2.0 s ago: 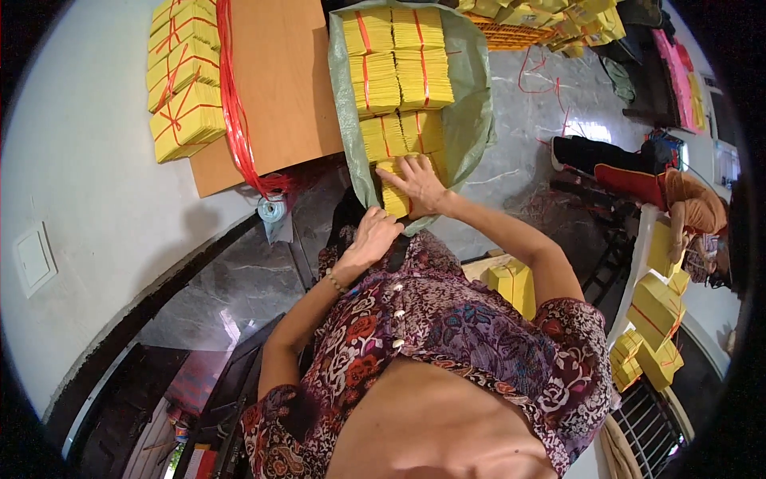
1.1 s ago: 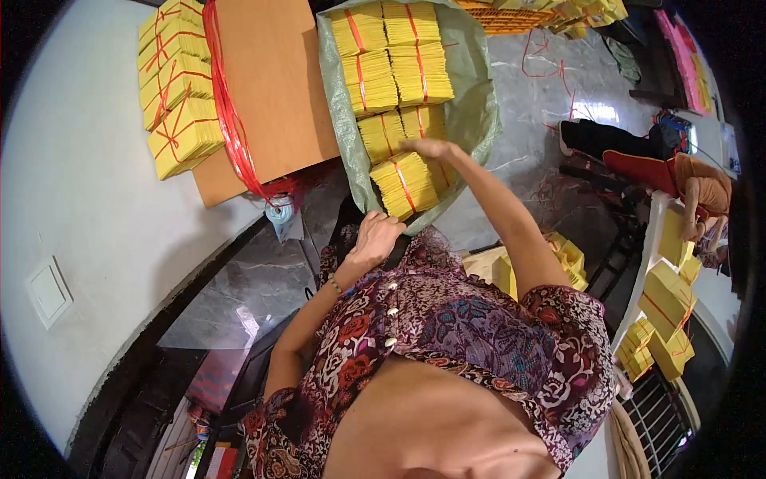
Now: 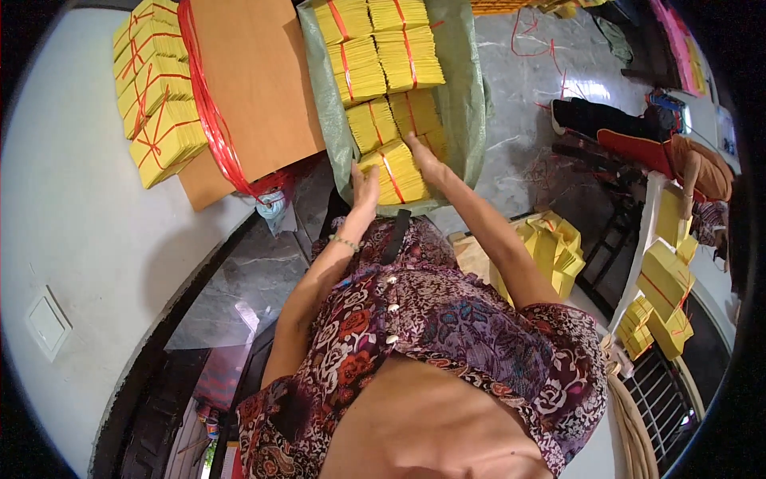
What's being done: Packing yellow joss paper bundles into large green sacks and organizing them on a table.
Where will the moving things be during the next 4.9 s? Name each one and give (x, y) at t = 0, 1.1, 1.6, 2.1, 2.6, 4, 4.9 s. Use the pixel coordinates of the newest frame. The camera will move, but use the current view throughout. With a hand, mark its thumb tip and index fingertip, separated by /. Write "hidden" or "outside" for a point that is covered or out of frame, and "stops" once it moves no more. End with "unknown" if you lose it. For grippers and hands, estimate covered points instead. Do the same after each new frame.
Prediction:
yellow joss paper bundle tied with red ribbon: (393, 174) (388, 176) (391, 174) (390, 176) (392, 178) (438, 166) (397, 180)
yellow joss paper bundle tied with red ribbon: (166, 144) (166, 144) (166, 144) (166, 144) (166, 144) (178, 182) (399, 120)
left hand: (377, 165)/(356, 161) (376, 180)/(354, 159) (378, 181)/(355, 160) (386, 188)/(371, 179) (390, 186)/(378, 174) (171, 249)/(167, 204) (407, 169)/(386, 137)
right hand: (409, 133)/(394, 146) (404, 174)/(405, 163) (405, 172)/(408, 159) (407, 167)/(406, 162) (409, 169)/(410, 168) (210, 229)/(187, 160) (434, 128)/(421, 52)

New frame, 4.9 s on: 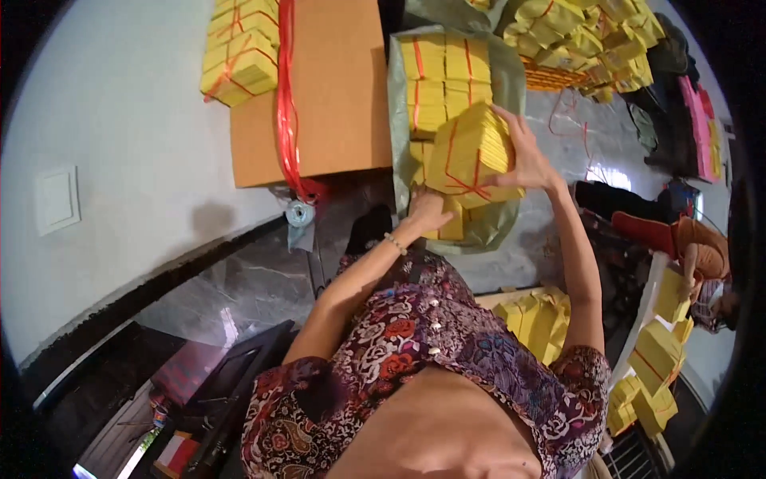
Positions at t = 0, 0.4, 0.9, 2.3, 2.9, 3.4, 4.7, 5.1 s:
yellow joss paper bundle tied with red ribbon: (445, 219) (443, 220) (448, 222) (440, 219) (434, 188) stops
yellow joss paper bundle tied with red ribbon: (474, 156) (446, 152) (435, 164) (414, 135) stops
yellow joss paper bundle tied with red ribbon: (239, 69) (239, 69) (239, 69) (239, 69) (239, 69) (231, 72) (461, 110) (478, 138)
large green woven sack: (457, 138) (457, 138) (457, 138) (457, 138) (457, 138) (457, 138) (457, 138) (432, 128)
left hand: (451, 216)/(438, 181) (450, 233)/(444, 193) (448, 239)/(442, 199) (428, 230)/(425, 195) (324, 130)/(321, 121) (207, 94)/(239, 112) (484, 178)/(477, 146) (486, 235)/(475, 207)
right hand: (493, 176)/(498, 106) (455, 164)/(426, 105) (446, 192)/(416, 144) (450, 189)/(431, 193) (476, 142)/(470, 138) (259, 47)/(275, 43) (503, 136)/(523, 108) (513, 153)/(494, 148)

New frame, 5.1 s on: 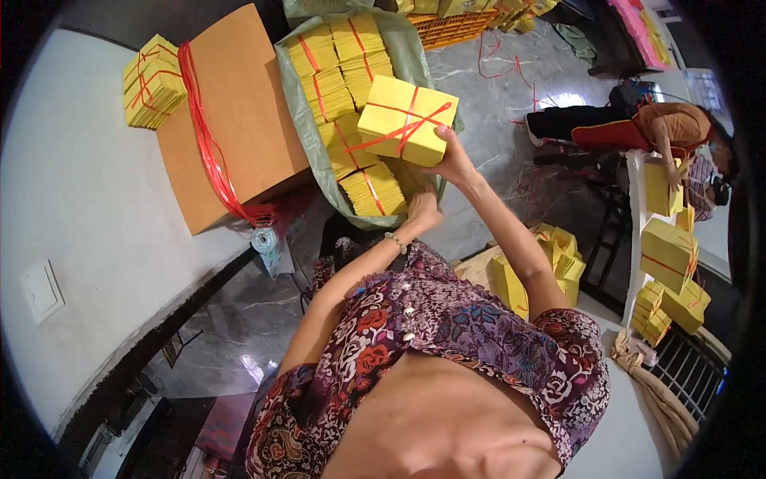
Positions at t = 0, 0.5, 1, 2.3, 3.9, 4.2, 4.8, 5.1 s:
yellow joss paper bundle tied with red ribbon: (407, 121) (409, 131) (399, 132) (418, 155) (402, 178) (405, 182) (395, 175) (401, 176)
large green woven sack: (365, 120) (363, 119) (364, 116) (366, 117) (368, 110) (374, 108) (353, 103) (368, 95)
left hand: (446, 208)/(427, 184) (431, 196)/(432, 191) (435, 199)/(441, 194) (413, 143)/(402, 118) (406, 145)/(415, 162) (395, 150)/(417, 156) (390, 143)/(385, 150) (378, 171)/(368, 150)
right hand: (444, 126)/(427, 124) (421, 138)/(455, 106) (416, 154)/(422, 96) (450, 166)/(471, 142) (444, 120)/(452, 128) (436, 127)/(444, 133) (443, 118)/(444, 113) (378, 148)/(377, 142)

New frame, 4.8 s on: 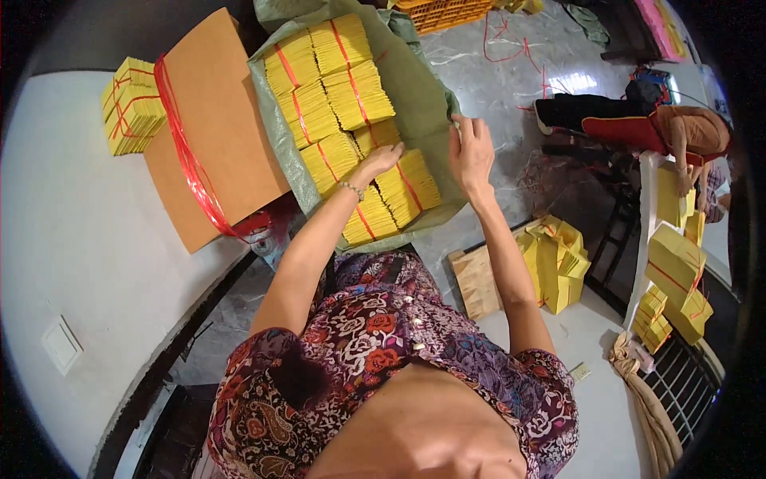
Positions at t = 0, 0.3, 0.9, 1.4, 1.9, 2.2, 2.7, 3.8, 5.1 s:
yellow joss paper bundle tied with red ribbon: (407, 187) (411, 196) (411, 186) (465, 212) stops
yellow joss paper bundle tied with red ribbon: (133, 119) (133, 119) (133, 119) (133, 119) (133, 119) (138, 115) (131, 131) (280, 115) (477, 163)
large green woven sack: (359, 129) (374, 121) stops
left hand: (402, 144)/(397, 150) (389, 177)/(379, 154) unknown
right hand: (456, 128)/(458, 122) (389, 154)/(388, 147) (388, 158)/(393, 155) (413, 139)/(418, 138) (240, 118)/(238, 116) (211, 114)/(211, 104) (134, 115)/(154, 85) (334, 197)/(407, 41) (494, 209)/(470, 171)

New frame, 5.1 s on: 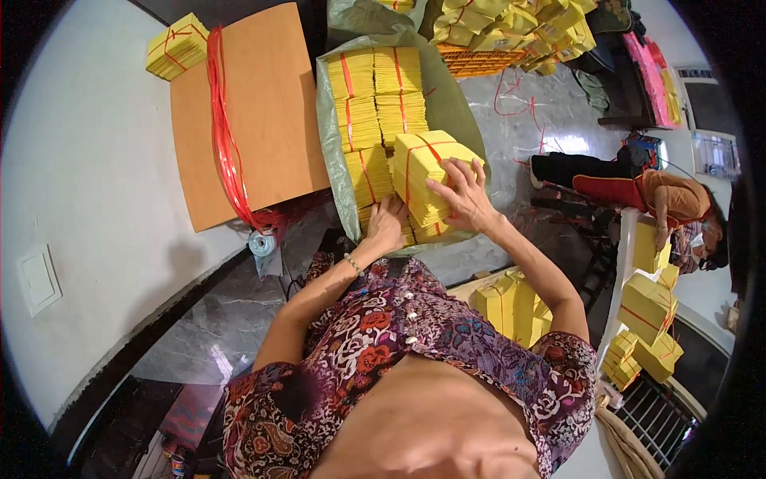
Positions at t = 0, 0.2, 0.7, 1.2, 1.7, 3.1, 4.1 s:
yellow joss paper bundle tied with red ribbon: (436, 177) (432, 181) (428, 179) (425, 187) (421, 188) (410, 176) (404, 168)
left hand: (400, 235)/(404, 203) (397, 237)/(402, 208) (406, 151)/(410, 145) (405, 153)/(408, 150) (407, 147)/(408, 154) (412, 126)/(407, 148) (413, 159)/(410, 144)
right hand: (448, 221)/(428, 181) (449, 224)/(425, 182) (441, 215)/(414, 172) (430, 140)/(423, 140) (431, 145)/(423, 149) (457, 174)/(445, 178) (402, 176)/(428, 189)

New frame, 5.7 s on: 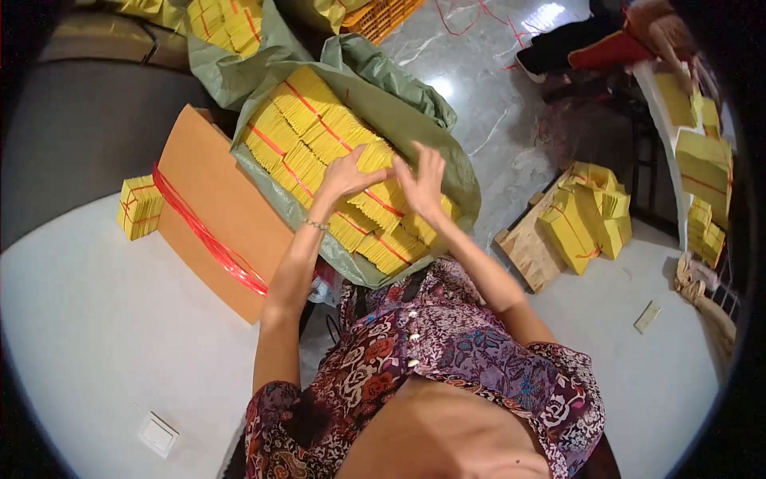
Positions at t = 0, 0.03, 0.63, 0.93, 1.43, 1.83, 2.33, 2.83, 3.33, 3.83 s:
yellow joss paper bundle tied with red ribbon: (431, 222) (431, 222) (431, 222) (431, 222) (431, 222) (431, 222) (412, 211) (403, 210) (402, 214) (408, 216)
yellow joss paper bundle tied with red ribbon: (377, 187) (378, 187) (395, 179) (396, 183) (387, 182) (383, 173) (369, 173) (361, 168) (358, 159) (364, 164)
left hand: (389, 174)/(363, 147) (390, 175)/(362, 148) (406, 176)/(376, 146) (407, 179)/(377, 148) (404, 184)/(362, 149) (406, 202)/(384, 146) (386, 195)/(366, 145) (377, 191)/(355, 143) (376, 177)/(359, 130) (383, 185)/(368, 139)
right hand: (393, 170)/(418, 152) (391, 158)/(413, 140) (377, 138)/(378, 130) (381, 138)/(380, 131) (412, 143)/(409, 136) (426, 187)/(417, 163) (418, 203)/(415, 177) (402, 202)/(402, 176) (396, 215)/(400, 181) (404, 218)/(403, 187)

